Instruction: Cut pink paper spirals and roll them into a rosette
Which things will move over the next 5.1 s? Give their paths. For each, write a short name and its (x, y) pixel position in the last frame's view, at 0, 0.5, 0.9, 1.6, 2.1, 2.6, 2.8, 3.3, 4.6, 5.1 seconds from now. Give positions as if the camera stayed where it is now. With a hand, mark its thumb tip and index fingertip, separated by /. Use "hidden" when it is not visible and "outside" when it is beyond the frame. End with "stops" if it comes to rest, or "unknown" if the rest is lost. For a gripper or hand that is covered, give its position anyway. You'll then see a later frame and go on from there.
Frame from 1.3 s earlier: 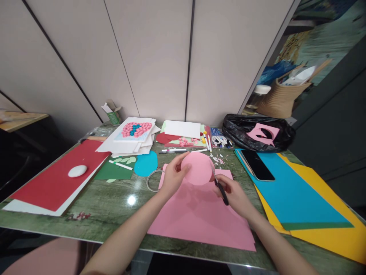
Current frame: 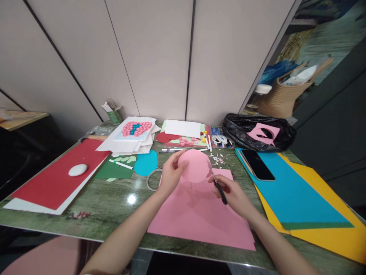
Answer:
left hand: (188, 161)/(185, 151) (186, 160)/(184, 150) (190, 163)/(189, 154) (188, 161)/(186, 150) (187, 160)/(185, 151) (192, 165)/(185, 149) (193, 165)/(186, 149) (196, 169)/(191, 153) (191, 164)/(186, 149) (193, 166)/(190, 153)

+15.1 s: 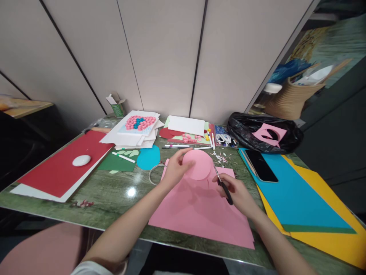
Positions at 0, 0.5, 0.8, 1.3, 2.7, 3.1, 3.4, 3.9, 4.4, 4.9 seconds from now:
black-handled scissors: (221, 183) (220, 182) (220, 182) (220, 183) (243, 166) (232, 176) (220, 186) (222, 184) stops
left hand: (195, 161)/(192, 150) (195, 161)/(192, 150) (194, 160)/(191, 148) (196, 163)/(194, 150) (195, 163)/(195, 151) (192, 160)/(191, 150) (189, 156)/(186, 147) (196, 162)/(193, 151) stops
right hand: (214, 187)/(214, 183) (215, 185)/(213, 182) (215, 186)/(212, 183) (214, 187)/(213, 183) (244, 159)/(231, 165) (236, 176)/(219, 176) (217, 189)/(217, 186) (217, 185)/(220, 182) (216, 186)/(221, 181) (217, 186)/(224, 181)

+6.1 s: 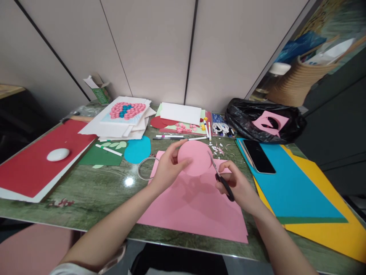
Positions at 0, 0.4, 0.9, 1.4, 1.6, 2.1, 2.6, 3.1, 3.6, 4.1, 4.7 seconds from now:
left hand: (192, 159)/(187, 141) (194, 162)/(192, 145) (193, 162)/(191, 144) (191, 160)/(188, 143) (190, 159)/(188, 142) (188, 157)/(186, 141) (192, 161)/(191, 147) (191, 160)/(190, 145) (189, 158)/(188, 144) (188, 156)/(186, 143) (191, 160)/(191, 147)
right hand: (213, 181)/(222, 175) (212, 183)/(217, 173) (211, 182)/(217, 173) (211, 182)/(216, 173) (211, 182)/(216, 173) (212, 182)/(215, 173) (211, 184)/(214, 173) (212, 183)/(212, 174) stops

